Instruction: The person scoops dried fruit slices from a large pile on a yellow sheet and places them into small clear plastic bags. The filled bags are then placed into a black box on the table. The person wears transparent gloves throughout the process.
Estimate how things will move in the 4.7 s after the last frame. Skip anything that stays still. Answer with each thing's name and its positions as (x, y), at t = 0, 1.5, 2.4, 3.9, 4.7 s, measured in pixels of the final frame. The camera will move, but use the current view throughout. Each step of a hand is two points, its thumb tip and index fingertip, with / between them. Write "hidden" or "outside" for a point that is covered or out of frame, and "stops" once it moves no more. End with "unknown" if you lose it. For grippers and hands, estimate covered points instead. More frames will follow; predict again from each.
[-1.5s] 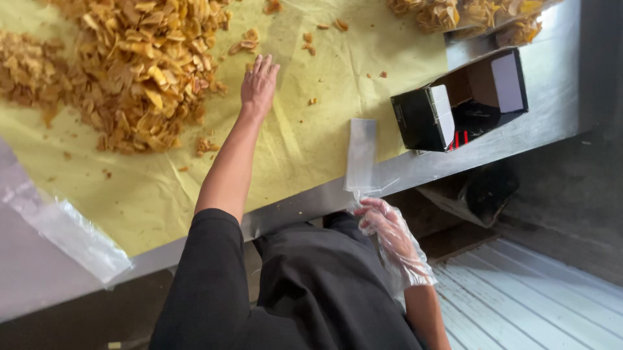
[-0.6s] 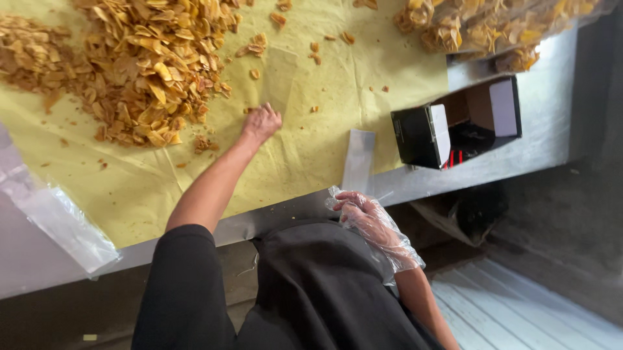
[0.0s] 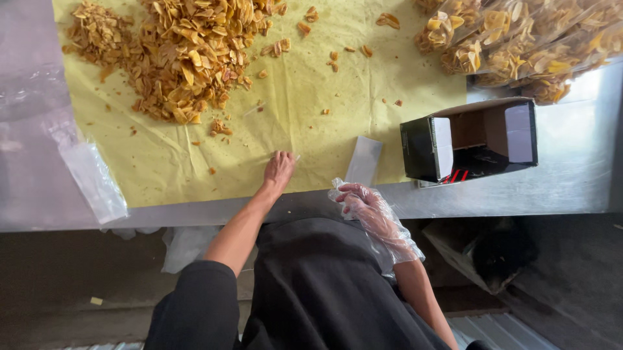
small clear plastic bag: (272, 131) (370, 177) (391, 153) (289, 154) (229, 109)
left hand: (288, 162)/(288, 157) (357, 174)/(354, 171) (370, 179)/(383, 149) (288, 176)/(279, 148) (237, 149)/(230, 121)
right hand: (348, 198)/(339, 191) (370, 179)/(381, 164) (391, 183)/(397, 171) (338, 120)/(337, 106) outside

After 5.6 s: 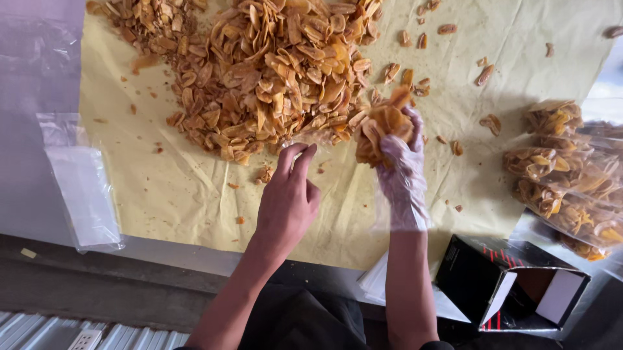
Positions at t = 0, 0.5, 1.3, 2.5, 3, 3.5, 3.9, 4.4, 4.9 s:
small clear plastic bag: (310, 152) (298, 148) (300, 150) (307, 151) (299, 152) (300, 157) (292, 157) stops
handful of dried fruit slices: (384, 128) (335, 153) hidden hidden hidden hidden hidden hidden hidden
handful of dried fruit slices: hidden hidden hidden (378, 154) (310, 184) hidden hidden hidden hidden
handful of dried fruit slices: hidden hidden hidden hidden hidden hidden hidden (338, 128) (309, 173)
left hand: (307, 182)/(310, 147) (308, 184)/(302, 145) (298, 181)/(290, 142) (305, 181)/(303, 141) (312, 187)/(295, 144) (294, 183)/(292, 141) (279, 188)/(276, 148) (281, 188)/(278, 146) (289, 191)/(284, 144)
right hand: (385, 140)/(406, 109) (324, 177)/(354, 147) (365, 137)/(392, 112) (373, 150)/(376, 150) (320, 193)/(310, 167) (338, 177)/(323, 170) (316, 142)/(350, 118) (342, 131)/(334, 125) (294, 184)/(310, 158)

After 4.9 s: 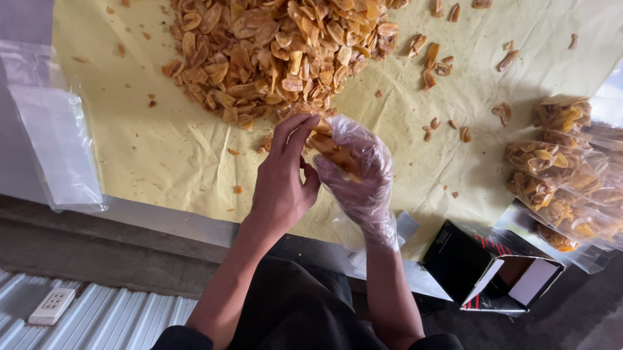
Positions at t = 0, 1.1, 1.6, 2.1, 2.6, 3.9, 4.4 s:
small clear plastic bag: (315, 133) (350, 256) (358, 266) (396, 259) outside (502, 265) (502, 265)
left hand: (308, 168)/(313, 115) (332, 293)/(358, 251) (338, 274)/(358, 265) (384, 274)/(405, 259) outside (303, 253)/(303, 243) (224, 272)/(228, 262)
right hand: (315, 161)/(337, 134) (380, 296)/(382, 301) (382, 293)/(381, 289) (396, 291)/(398, 286) outside outside (373, 303)/(377, 295)

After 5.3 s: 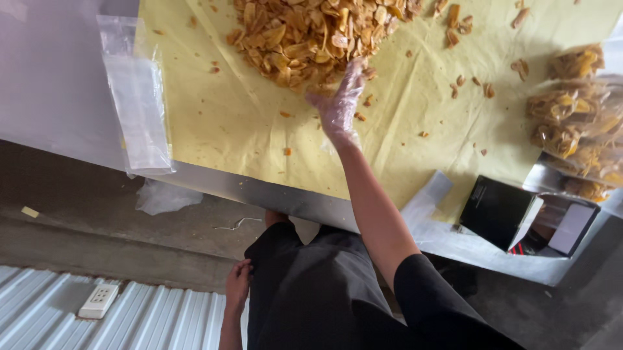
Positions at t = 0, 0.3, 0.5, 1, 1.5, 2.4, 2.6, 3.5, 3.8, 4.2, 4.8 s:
small clear plastic bag: (550, 212) (550, 212) (550, 212) (550, 212) (550, 212) (550, 212) (550, 212) (551, 212) (567, 220) (566, 221) (557, 216)
handful of dried fruit slices: hidden (366, 51) (370, 63) (359, 61) (348, 60) outside (621, 228) (601, 225) hidden hidden hidden
left hand: (246, 262)/(251, 257) (250, 256)/(253, 250) (253, 252)/(257, 245) (260, 252)/(262, 245) (265, 260)/(267, 254) (297, 239)/(297, 234) (302, 244)/(302, 237) (314, 243)/(313, 236) (314, 244)/(313, 237) (313, 243)/(313, 236) (308, 239)/(306, 232)
right hand: (310, 93)/(358, 59) (354, 66)/(372, 35) (364, 71)/(370, 60) (352, 87)/(378, 51) (346, 65)/(344, 58) outside (611, 224)/(616, 222) (602, 225)/(607, 221) outside outside outside

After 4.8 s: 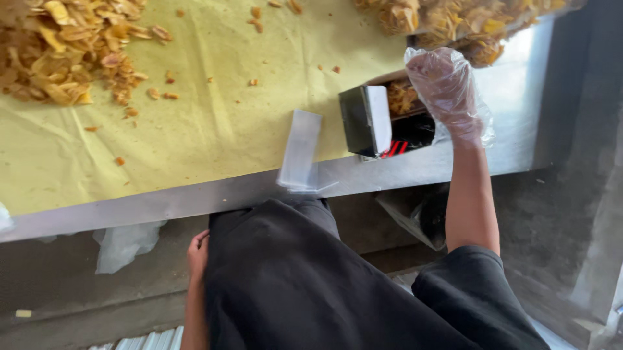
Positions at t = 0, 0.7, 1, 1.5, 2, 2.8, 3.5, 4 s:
handful of dried fruit slices: hidden hidden (138, 41) (181, 47) (417, 56) (420, 75) (425, 72) (439, 68)
left hand: (207, 231)/(207, 226) (182, 254)/(186, 248) (170, 235)/(176, 232) (169, 237)/(173, 232) (194, 226)/(200, 226) (210, 229)/(210, 228) (209, 235)/(210, 233) (212, 235)/(212, 234)
right hand: (412, 68)/(413, 66) (134, 101)/(130, 49) (141, 50)/(124, 13) (167, 53)/(171, 47) (402, 64)/(407, 56) (405, 85)/(415, 74) (418, 74)/(418, 70) (423, 66)/(429, 67)

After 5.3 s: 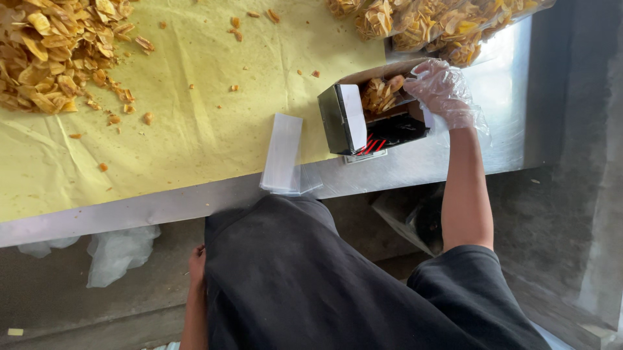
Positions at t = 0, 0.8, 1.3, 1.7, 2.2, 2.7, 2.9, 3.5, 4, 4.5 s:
few dried fruit slices: hidden hidden hidden outside (164, 43) (301, 43) (392, 53) (419, 59) (409, 61) hidden
left hand: (207, 240)/(207, 239) (202, 245)/(204, 242) (186, 254)/(192, 252) (157, 255)/(163, 251) (162, 245)/(166, 244) (179, 236)/(184, 236) (189, 233)/(194, 232) (200, 233)/(201, 232) stops
right hand: (404, 85)/(416, 73) (373, 55)/(378, 51) (235, 48)/(231, 28) (204, 7)/outside (164, 39)/(165, 39) (320, 21)/(305, 27) (395, 55)/(392, 50) (422, 63)/(419, 60) (416, 59)/(415, 58) (409, 75)/(414, 72)

